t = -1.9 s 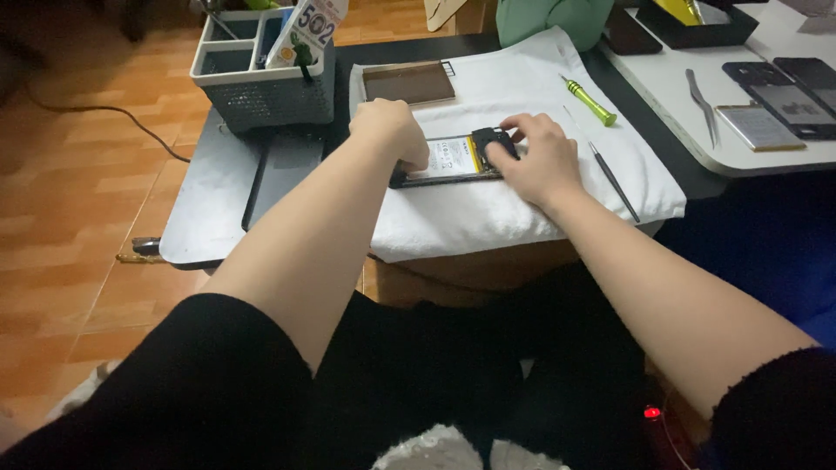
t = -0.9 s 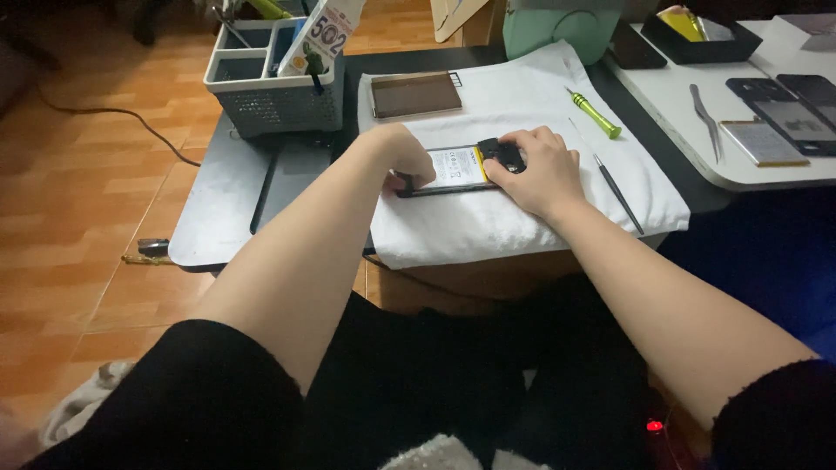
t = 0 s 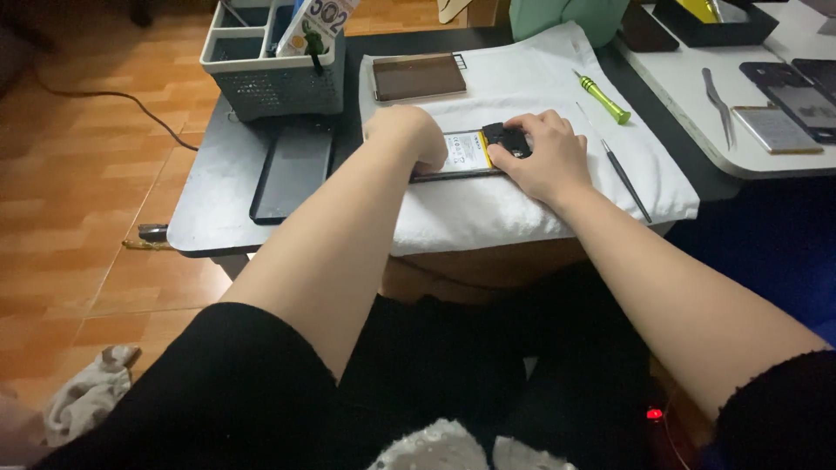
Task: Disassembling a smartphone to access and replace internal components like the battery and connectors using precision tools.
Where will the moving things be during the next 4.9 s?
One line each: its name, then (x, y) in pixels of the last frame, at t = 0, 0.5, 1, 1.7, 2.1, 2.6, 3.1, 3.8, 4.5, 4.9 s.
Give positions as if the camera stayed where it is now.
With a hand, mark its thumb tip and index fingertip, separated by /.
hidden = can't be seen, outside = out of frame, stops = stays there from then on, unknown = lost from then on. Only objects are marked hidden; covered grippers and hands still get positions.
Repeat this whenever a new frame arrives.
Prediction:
left hand: (416, 160)/(416, 155) (411, 154)/(413, 149) (417, 163)/(407, 134) (392, 141)/(387, 145) (387, 142)/(395, 149) (403, 160)/(394, 149) (413, 163)/(395, 164) (413, 159)/(396, 155) (406, 159)/(398, 154) (410, 155)/(407, 140)

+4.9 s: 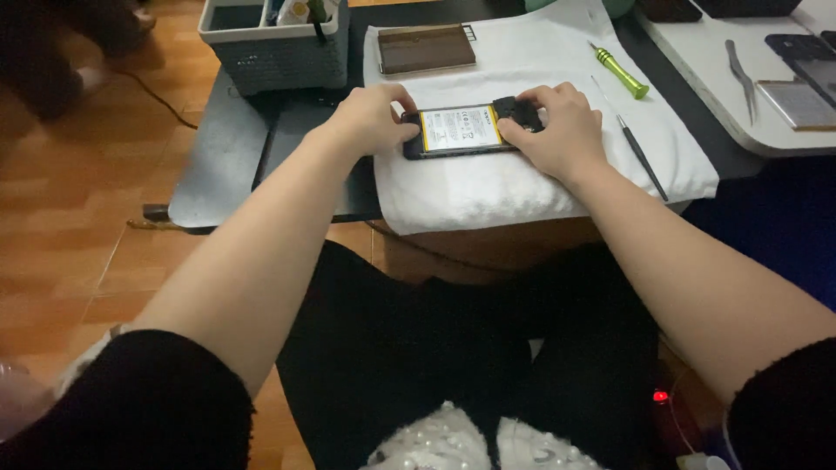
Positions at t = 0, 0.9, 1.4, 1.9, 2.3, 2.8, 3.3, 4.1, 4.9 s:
left hand: (416, 130)/(414, 114) (409, 163)/(419, 107) (408, 160)/(421, 110) (409, 161)/(407, 113) (411, 162)/(403, 121) (428, 162)/(403, 125) (426, 148)/(407, 113) (423, 142)/(417, 128) (416, 141)/(410, 138)

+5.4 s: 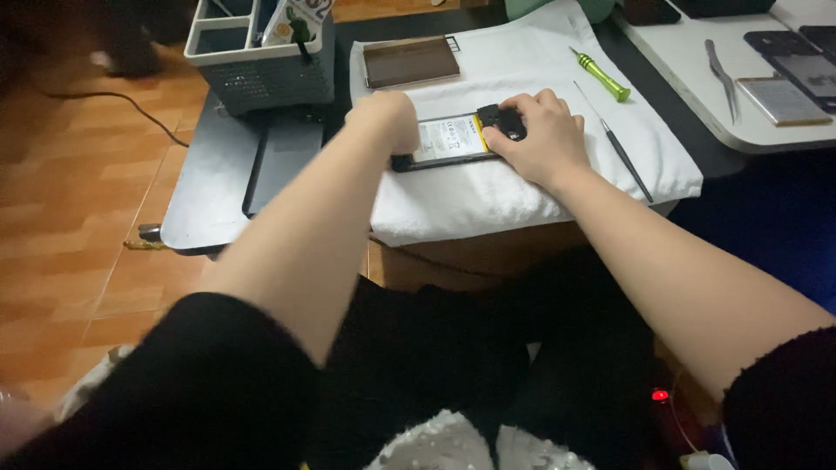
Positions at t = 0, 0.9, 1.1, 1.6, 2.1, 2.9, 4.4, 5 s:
left hand: (397, 151)/(401, 140) (389, 165)/(378, 109) (390, 174)/(382, 109) (382, 177)/(392, 120) (371, 175)/(394, 145) (383, 173)/(400, 128) (390, 174)/(384, 116) (387, 175)/(384, 115)
right hand: (484, 132)/(503, 111) (413, 155)/(409, 144) (409, 160)/(406, 151) (404, 162)/(416, 152) (405, 160)/(389, 153) (407, 136)/(385, 153) (414, 103)/(414, 118) (413, 103)/(405, 126)

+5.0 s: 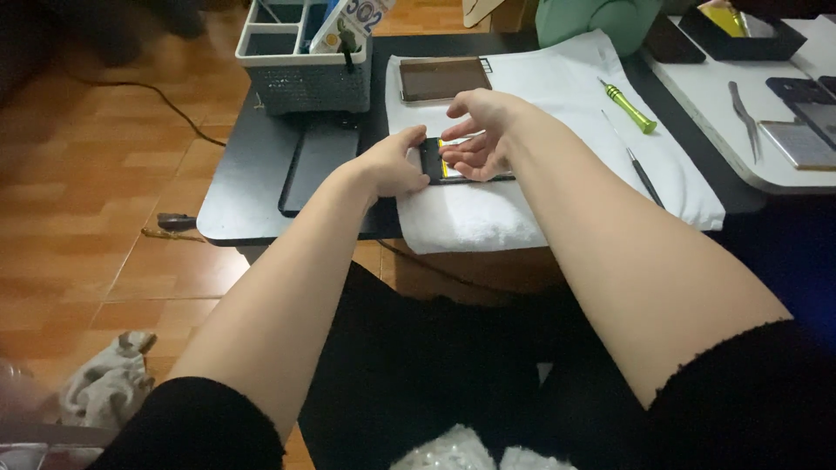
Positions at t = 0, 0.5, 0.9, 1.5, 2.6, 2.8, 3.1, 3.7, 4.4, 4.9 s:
narrow black speaker cover: (431, 158) (431, 123) (430, 94) (485, 50) (501, 65) (497, 67) (495, 67) (506, 68) (550, 58) (535, 46)
black motherboard cover plate: hidden (544, 141) (544, 141) (575, 90) (521, 54) (517, 54) (507, 56) stops
left hand: (422, 182)/(422, 125) (421, 154)/(440, 142) (431, 104)/(435, 125) (469, 76)/(471, 94) (495, 95)/(489, 109) (494, 97)/(492, 107) (494, 97)/(493, 105) (494, 100)/(494, 103) (529, 92)/(517, 102) (537, 90)/(521, 100)
right hand: (453, 116)/(442, 137) (424, 116)/(419, 138) (518, 125)/(543, 110) (571, 91)/(573, 78) (536, 69)/(529, 68) (531, 78)/(517, 70) (534, 82)/(510, 66) (533, 71)/(520, 57) (559, 76)/(550, 70) (547, 66)/(537, 55)

